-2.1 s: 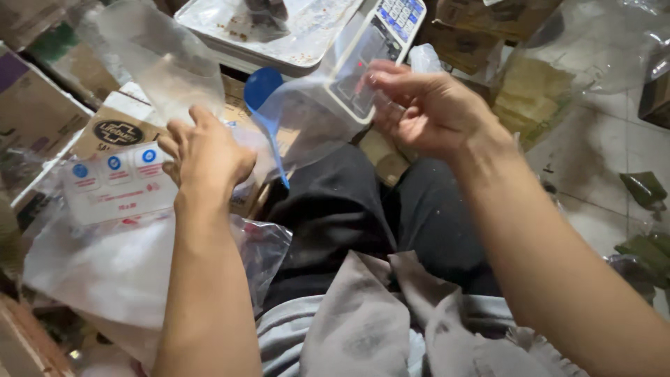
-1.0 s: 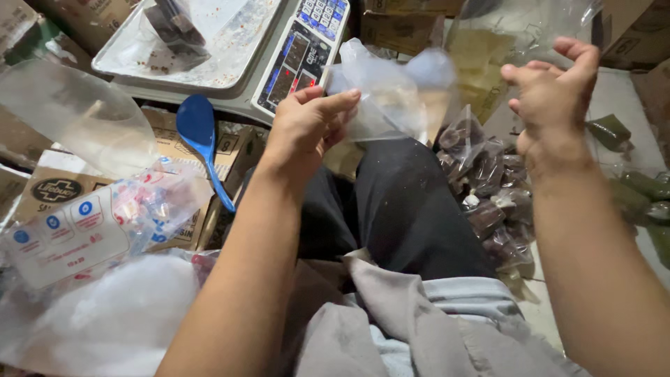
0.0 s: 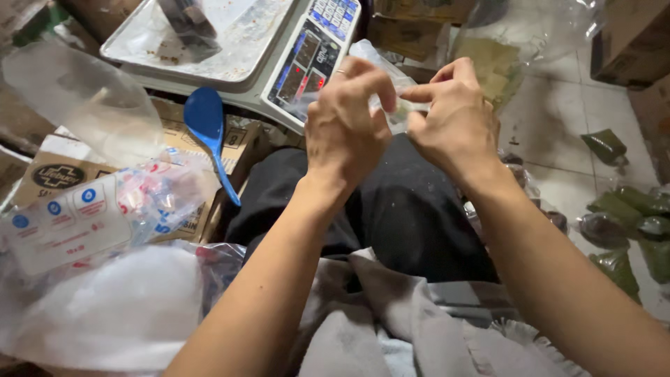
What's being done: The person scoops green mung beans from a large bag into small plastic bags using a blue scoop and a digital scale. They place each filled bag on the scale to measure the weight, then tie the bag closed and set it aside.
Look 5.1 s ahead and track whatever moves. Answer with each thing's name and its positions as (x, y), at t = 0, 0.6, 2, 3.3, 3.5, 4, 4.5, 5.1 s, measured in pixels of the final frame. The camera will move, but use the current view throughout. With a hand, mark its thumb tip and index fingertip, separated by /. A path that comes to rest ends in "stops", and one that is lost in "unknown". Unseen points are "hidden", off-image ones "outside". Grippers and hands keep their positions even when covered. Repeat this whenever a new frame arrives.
small clear plastic bag: (389, 110) (279, 149) (263, 158) (348, 131) (346, 106) hidden hidden hidden
translucent plastic scoop container: (86, 103) (86, 103) (93, 59) (427, 76) (437, 100) (415, 80) (416, 93) (414, 98)
white plastic bag of mung beans: (377, 65) (377, 65) (377, 65) (377, 65) (402, 101) (397, 93) stops
left hand: (377, 111)/(383, 110) (265, 159)/(270, 134) (236, 148)/(249, 134) (388, 90)/(363, 100) (402, 82)/(359, 93) (391, 87)/(376, 96) (386, 83)/(381, 77) (378, 77)/(360, 73)
right hand: (423, 115)/(404, 96) (251, 120)/(240, 109) (111, 93)/(142, 86) (444, 89)/(449, 101) (442, 109)/(459, 119) (406, 107)/(427, 62) (415, 112)/(416, 78) (424, 108)/(428, 110)

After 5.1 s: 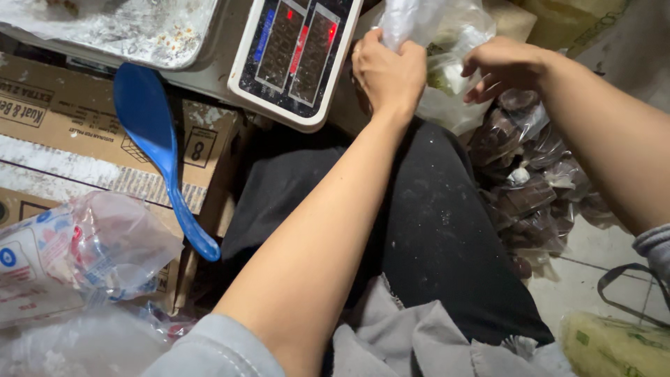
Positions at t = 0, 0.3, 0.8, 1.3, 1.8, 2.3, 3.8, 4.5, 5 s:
small clear plastic bag: hidden hidden (382, 58) (405, 97) (430, 105) (434, 121) (431, 120) outside outside
translucent plastic scoop container: (455, 58) (471, 63) (519, 48) outside outside outside (612, 17) outside (314, 43)
white plastic bag of mung beans: (434, 63) (455, 76) (469, 136) stops
left hand: (404, 36)/(375, 22) (416, 15)/(392, 29) (401, 81)/(371, 44) (481, 50)/(444, 7) (522, 66)/(493, 47) (520, 77)/(495, 64) (498, 83)/(474, 52) outside unknown
right hand: (467, 71)/(472, 69) (495, 54)/(502, 56) (567, 26)/(564, 29) outside outside outside outside outside outside

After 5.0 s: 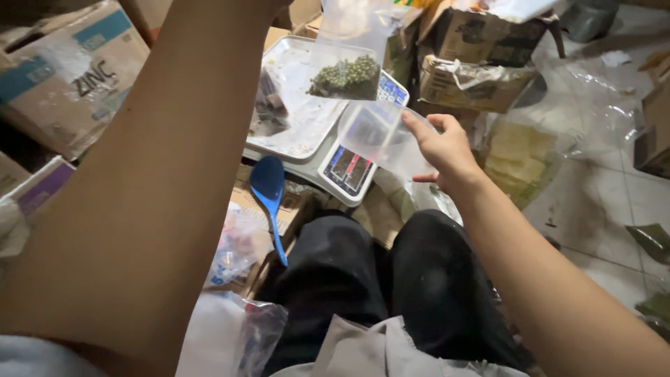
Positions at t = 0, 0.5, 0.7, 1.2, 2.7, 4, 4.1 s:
small clear plastic bag: (350, 98) (290, 80) (276, 100) (281, 103) stops
translucent plastic scoop container: (385, 138) (344, 195) (341, 194) (284, 182) hidden (172, 171) (172, 171)
blue plastic scoop: (269, 194) (269, 194) (269, 194) (269, 194) (280, 192) (450, 196) (451, 195)
white plastic bag of mung beans: (424, 197) (424, 197) (424, 197) (424, 197) (424, 197) (458, 154) (459, 156)
right hand: (407, 117)/(426, 118) (361, 170)/(362, 181) (359, 168)/(356, 180) (292, 168)/(294, 191) (300, 201)/(308, 187) (460, 212)/(458, 204) (461, 211)/(459, 204)

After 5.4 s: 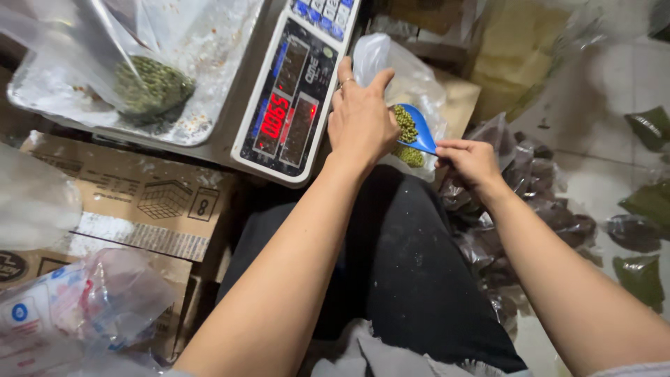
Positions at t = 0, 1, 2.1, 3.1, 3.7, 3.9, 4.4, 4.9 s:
blue plastic scoop: (416, 130) (397, 78) outside outside (431, 112) (453, 111) (419, 126) (437, 143)
white plastic bag of mung beans: (408, 105) (384, 126) (384, 126) (384, 126) (384, 126) (384, 126) (408, 99) (430, 103)
left hand: (386, 115)/(390, 71) (278, 121)/(267, 81) outside outside (181, 2)/outside (311, 55)/(294, 34) (400, 93)/(351, 56) (421, 91)/(428, 29)
right hand: (441, 151)/(436, 146) (459, 110)/(446, 105) outside outside (490, 114)/(486, 114) (503, 131)/(491, 121) (432, 150)/(431, 135) (440, 158)/(437, 149)

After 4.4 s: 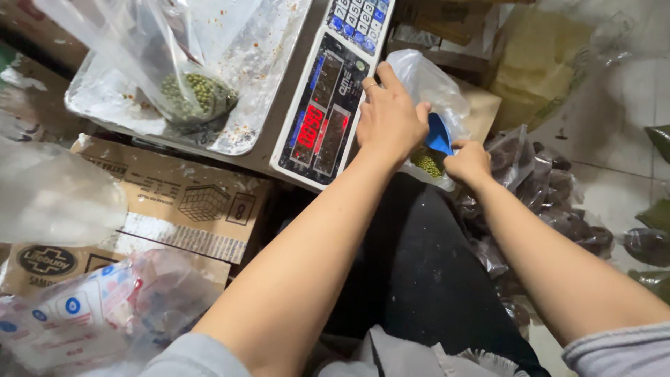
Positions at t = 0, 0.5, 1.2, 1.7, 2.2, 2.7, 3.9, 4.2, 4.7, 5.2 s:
small clear plastic bag: (167, 71) (167, 71) (167, 71) (167, 71) (167, 71) (167, 71) (153, 91) (155, 95) (184, 66) (184, 61)
blue plastic scoop: (439, 136) (456, 153) (450, 149) (466, 146) (430, 105) outside outside outside outside (304, 58)
white plastic bag of mung beans: (431, 110) (453, 116) (440, 111) (407, 137) stops
left hand: (427, 108)/(381, 70) (449, 106)/(460, 46) (434, 110)/(397, 50) (401, 129)/(377, 95) (277, 122)/(256, 90) outside outside outside/(17, 26) outside/(40, 0) (45, 30)/(57, 45)
right hand: (452, 160)/(451, 145) (459, 168)/(455, 158) (477, 173)/(465, 161) (514, 177)/(494, 163) (516, 135)/(487, 123) outside outside outside outside (410, 65)/(378, 55)

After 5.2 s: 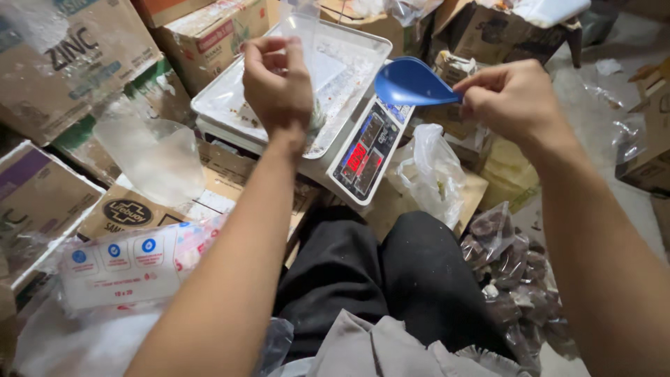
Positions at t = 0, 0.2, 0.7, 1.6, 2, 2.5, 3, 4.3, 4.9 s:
blue plastic scoop: (414, 84) (425, 125) (488, 162) (474, 202) (461, 221) (462, 187) (474, 175) outside outside
white plastic bag of mung beans: (431, 176) (431, 176) (431, 176) (471, 160) (468, 167) (455, 166) (440, 180) stops
left hand: (292, 40)/(285, 49) (342, 70)/(340, 74) (420, 110)/(416, 111) (473, 152)/(487, 111) (473, 168)/(486, 135) (469, 157)/(464, 131) (460, 154)/(456, 129) outside (276, 3)/(281, 18)
right hand: (475, 94)/(455, 89) (478, 135)/(462, 132) (530, 180)/(518, 175) (477, 219)/(478, 210) (467, 226)/(460, 221) (480, 206)/(476, 201) (505, 197)/(498, 193) (452, 2)/(438, 2) outside

